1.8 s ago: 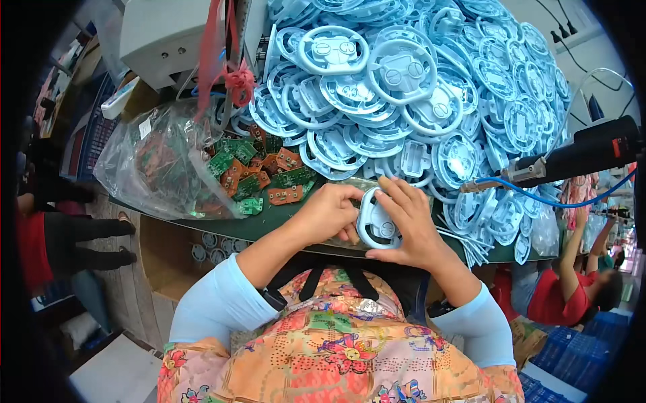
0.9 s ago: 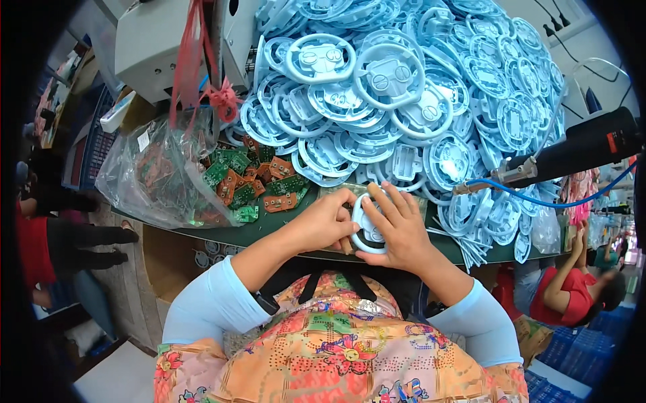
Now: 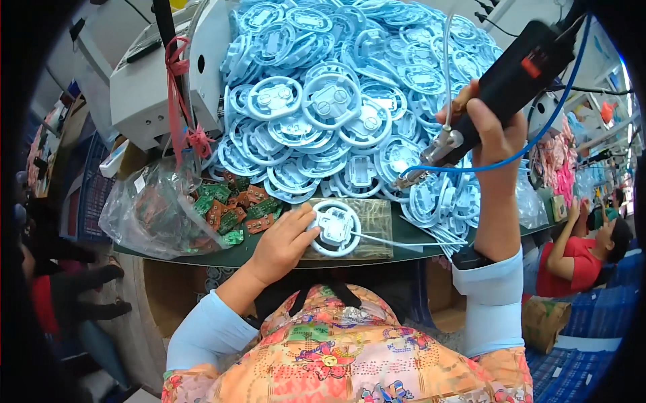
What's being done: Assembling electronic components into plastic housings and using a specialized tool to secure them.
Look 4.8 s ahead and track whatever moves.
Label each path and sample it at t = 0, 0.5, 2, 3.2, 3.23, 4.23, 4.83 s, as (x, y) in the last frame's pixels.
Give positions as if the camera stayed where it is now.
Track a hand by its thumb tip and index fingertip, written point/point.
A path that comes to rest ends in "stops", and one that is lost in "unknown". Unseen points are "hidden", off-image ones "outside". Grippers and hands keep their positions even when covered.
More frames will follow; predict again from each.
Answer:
black electric screwdriver: (502, 96) (535, 104) (398, 79) (390, 86) (378, 88) (494, 99) (462, 111)
left hand: (306, 239)/(315, 228) (318, 225)/(320, 205) (330, 252)/(313, 199) (329, 257)/(308, 195) (329, 258)/(308, 196) (332, 260)/(331, 210) (334, 256)/(335, 209)
right hand: (469, 102)/(469, 79) (525, 88)/(505, 45) (353, 99)/(368, 41) (367, 82)/(378, 34) (357, 85)/(369, 34) (460, 85)/(466, 48) (407, 119)/(424, 89)

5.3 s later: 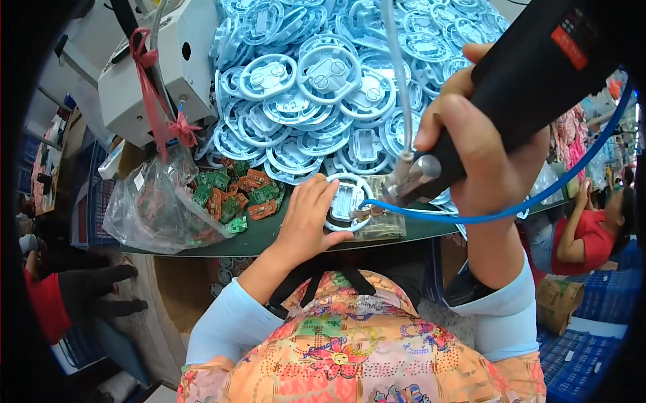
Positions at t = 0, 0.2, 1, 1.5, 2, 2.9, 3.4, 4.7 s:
blue steering-wheel housing with antenna: (346, 204) (347, 202) (344, 200) (341, 201) (343, 203) (339, 203) (338, 206) (285, 206)
black electric screwdriver: (510, 96) (496, 94) (489, 107) (444, 99) (556, 86) (507, 103) (486, 70) (509, 62)
left hand: (343, 235)/(337, 183) (345, 235)/(337, 187) (349, 235)/(339, 184) (350, 231)/(336, 183) (360, 232)/(359, 192) (361, 226)/(369, 212) (303, 209)/(298, 187) (287, 228)/(269, 193)
right hand: (464, 93)/(465, 34) (445, 106)/(450, 39) (404, 123)/(421, 39) (363, 147)/(381, 90) (508, 83)/(505, 33) (427, 117)/(452, 80) (453, 78)/(470, 55) (342, 240)/(344, 230)

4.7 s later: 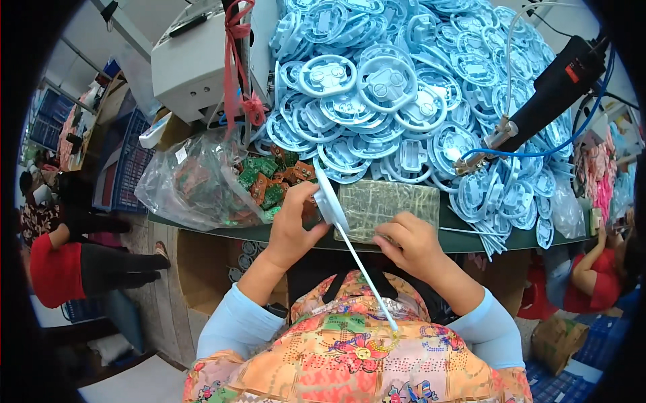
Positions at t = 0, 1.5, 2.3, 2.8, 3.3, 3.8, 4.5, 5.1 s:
blue steering-wheel housing with antenna: (329, 201) (312, 240) (389, 211) (383, 208) (365, 213) (360, 211) (360, 212) (372, 205)
left hand: (325, 223)/(316, 187) (300, 263)/(302, 219) (376, 230)/(382, 199) (381, 224)/(394, 190) (363, 226)/(376, 199) (364, 223)/(371, 197) (367, 217)/(371, 197) (329, 201)/(331, 181)
right hand: (378, 242)/(381, 233) (398, 235)/(402, 227) (447, 218)/(449, 211) (468, 241)/(479, 233) (455, 214)/(466, 216) (514, 219)/(520, 223) (527, 172)/(528, 168) (463, 245)/(464, 238)

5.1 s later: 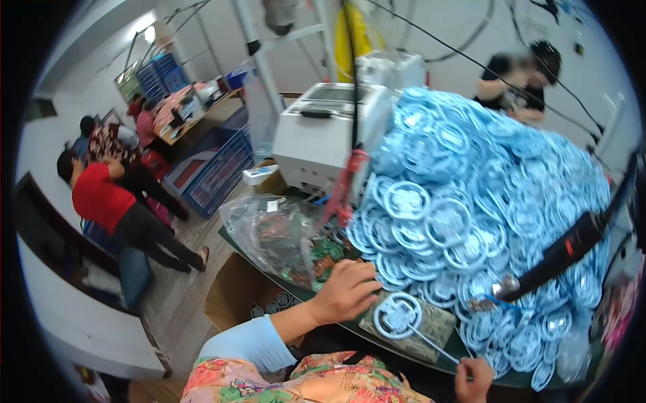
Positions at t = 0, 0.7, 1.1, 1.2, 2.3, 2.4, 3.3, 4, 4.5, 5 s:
small white printed case: (259, 173) (264, 171) (232, 180) (244, 193) (268, 208) stops
left hand: (371, 297)/(378, 283) (263, 178)/(255, 165) (226, 193)/(221, 181) (235, 203)/(230, 189) (258, 187)/(257, 179) (255, 190)/(254, 182) (235, 204)/(232, 194) (248, 209)/(243, 200) (238, 197)/(235, 189) (241, 181)/(244, 178)
right hand: (461, 367)/(463, 362) (434, 368)/(447, 352) (444, 374)/(456, 364) (444, 375)/(456, 363) (459, 387)/(469, 378) (455, 383)/(468, 373) (458, 362)/(466, 355) (439, 363)/(453, 346) (439, 363)/(453, 348) (431, 366)/(445, 351)

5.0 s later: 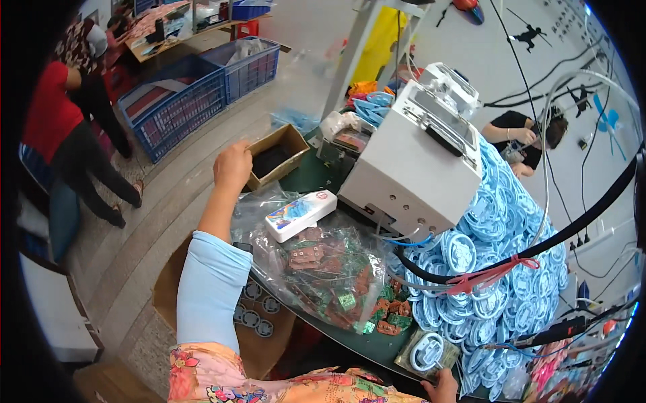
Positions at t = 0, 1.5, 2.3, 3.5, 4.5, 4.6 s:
small open cardboard box: (275, 156) (298, 159) stops
clear plastic bag of circuit boards: (313, 264) (316, 260) (333, 259) (343, 277) stops
left hand: (248, 150)/(250, 145) (365, 242)/(364, 230) (347, 239)/(340, 242) (360, 270)/(361, 264) (351, 254)/(350, 253) (350, 257)/(349, 256)
right hand: (424, 383)/(436, 371) (414, 390)/(430, 383) (414, 392)/(431, 385) (416, 381)/(429, 375) stops

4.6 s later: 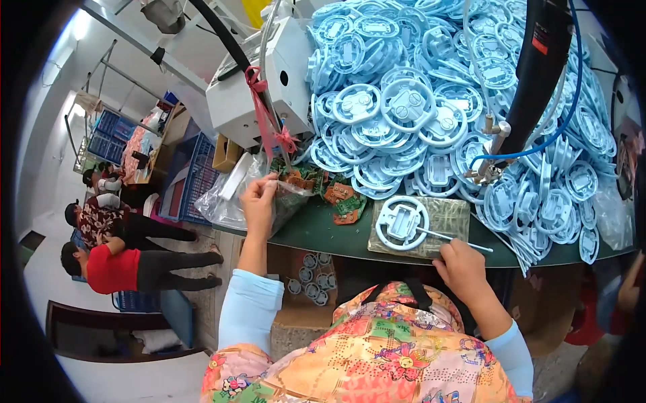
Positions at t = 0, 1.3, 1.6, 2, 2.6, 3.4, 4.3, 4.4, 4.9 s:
blue steering-wheel housing with antenna: (402, 223) (362, 224) (344, 223) (296, 209) (144, 229) (243, 177) (251, 168) stops
left hand: (273, 182)/(274, 182) (376, 253)/(353, 220) (365, 258)/(320, 203) (328, 241)/(275, 203) (142, 255)/(132, 229) (247, 192)/(241, 168) (361, 228)/(361, 203) (353, 224)/(352, 203) (396, 231)/(388, 214)
right hand: (438, 264)/(446, 257) (474, 245)/(480, 241) (448, 226)/(447, 229) (403, 228)/(405, 231) (423, 236)/(429, 236) (431, 239)/(434, 239) (488, 248)/(496, 238) (504, 245)/(515, 235) (497, 233)/(501, 224)

